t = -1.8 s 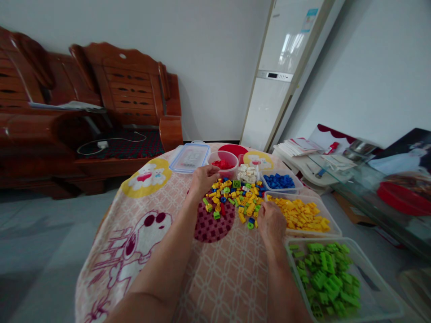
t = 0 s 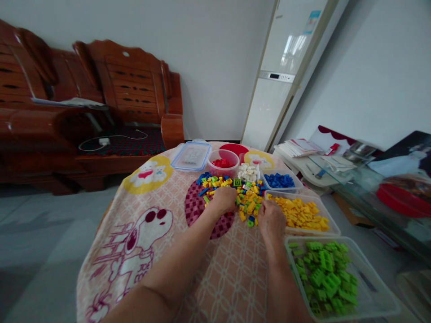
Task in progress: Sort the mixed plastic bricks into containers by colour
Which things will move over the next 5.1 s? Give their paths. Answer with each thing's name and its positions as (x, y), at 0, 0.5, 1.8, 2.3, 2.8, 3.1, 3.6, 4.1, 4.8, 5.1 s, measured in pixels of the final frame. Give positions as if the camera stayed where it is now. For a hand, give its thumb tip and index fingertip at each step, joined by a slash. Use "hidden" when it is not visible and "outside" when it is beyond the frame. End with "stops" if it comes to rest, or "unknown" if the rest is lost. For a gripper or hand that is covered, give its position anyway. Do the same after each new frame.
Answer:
small red brick: (218, 186) (214, 167) hidden hidden hidden hidden hidden hidden hidden hidden
left hand: (232, 209)/(232, 198) (214, 170)/(215, 167) (211, 178)/(211, 174) (211, 178)/(211, 177) (225, 187)/(222, 185) (217, 180)/(214, 181) (209, 181)/(204, 174) (213, 181)/(208, 173) (222, 186)/(224, 184) (230, 188)/(235, 183)

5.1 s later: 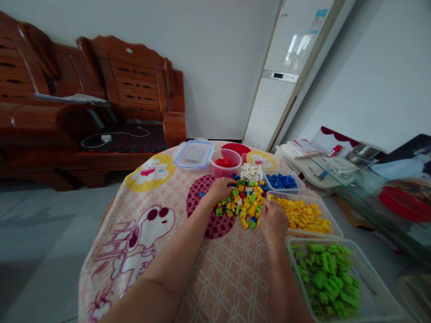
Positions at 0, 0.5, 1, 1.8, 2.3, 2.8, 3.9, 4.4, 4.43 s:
small blue brick: hidden hidden hidden hidden hidden hidden (254, 188) (270, 183) (268, 184)
left hand: (232, 188)/(237, 183) (232, 180)/(237, 176) (207, 196)/(206, 196) (228, 181)/(230, 180) (214, 182)/(214, 183) stops
right hand: (266, 206)/(263, 205) (266, 206)/(263, 205) (266, 206)/(263, 205) (266, 207)/(262, 206) (267, 202)/(262, 199) (259, 188)/(256, 186) (256, 187)/(254, 190) (271, 183)/(274, 179) (270, 183)/(271, 179)

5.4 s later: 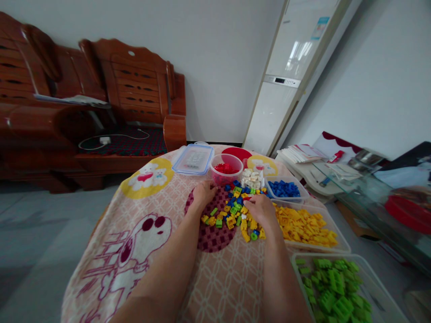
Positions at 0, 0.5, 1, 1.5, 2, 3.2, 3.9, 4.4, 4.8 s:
right hand: (246, 201)/(247, 206) (273, 188)/(278, 186) (258, 191)/(255, 187) (244, 196)/(244, 194) (249, 192)/(247, 188) (247, 197)/(242, 193) (239, 199)/(240, 192) (239, 198)/(239, 195) (258, 191)/(257, 185)

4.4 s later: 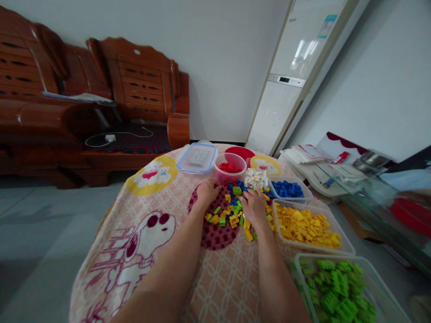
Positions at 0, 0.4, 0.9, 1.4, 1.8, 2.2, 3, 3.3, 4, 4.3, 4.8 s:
small blue brick: hidden hidden hidden hidden hidden hidden (253, 195) (273, 189) hidden hidden hidden
right hand: (242, 197)/(242, 194) (262, 190)/(260, 185) (256, 193)/(252, 189) (246, 205)/(242, 200) (244, 204)/(242, 202) (247, 201)/(243, 205) (249, 197)/(248, 194) (271, 189)/(274, 187) (249, 192)/(244, 190) (237, 208)/(227, 205) (239, 197)/(234, 197)

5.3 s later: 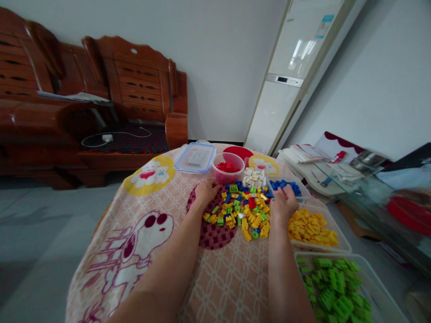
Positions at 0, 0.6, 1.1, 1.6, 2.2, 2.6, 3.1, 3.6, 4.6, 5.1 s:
small blue brick: hidden hidden hidden (245, 196) (277, 188) hidden hidden hidden hidden hidden
left hand: (218, 186)/(217, 187) (218, 187)/(217, 187) (218, 187)/(217, 187) (218, 186)/(217, 188) (218, 186)/(218, 187) (218, 186)/(217, 187) (218, 186)/(218, 187) (218, 186)/(217, 187) (218, 187)/(217, 187) (230, 196)/(229, 194)
right hand: (276, 191)/(284, 184) (245, 196)/(240, 192) (241, 202)/(235, 201) (245, 198)/(241, 197) (275, 192)/(282, 184) (249, 191)/(244, 188) (227, 203)/(220, 194) (232, 198)/(225, 193) (268, 190)/(269, 180) (252, 193)/(246, 190)

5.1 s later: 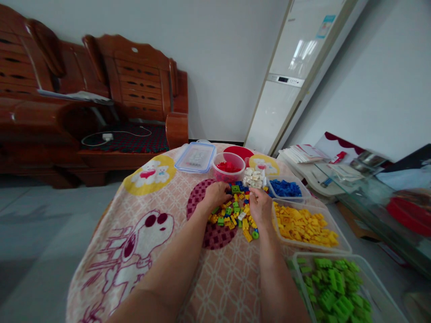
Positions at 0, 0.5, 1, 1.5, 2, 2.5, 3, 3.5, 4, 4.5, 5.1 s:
left hand: (230, 196)/(230, 194) (233, 192)/(236, 187) (236, 195)/(242, 189) (238, 211)/(241, 211) (234, 195)/(237, 194) (229, 186)/(229, 189) (216, 185)/(215, 190) (217, 185)/(217, 190) stops
right hand: (252, 193)/(247, 190) (246, 194)/(239, 189) (244, 194)/(238, 190) (270, 189)/(281, 179) (234, 211)/(235, 219) (240, 201)/(234, 199) (237, 219)/(235, 220) (240, 205)/(240, 207) (278, 189)/(280, 185) (237, 209)/(234, 212) (225, 218)/(223, 216)

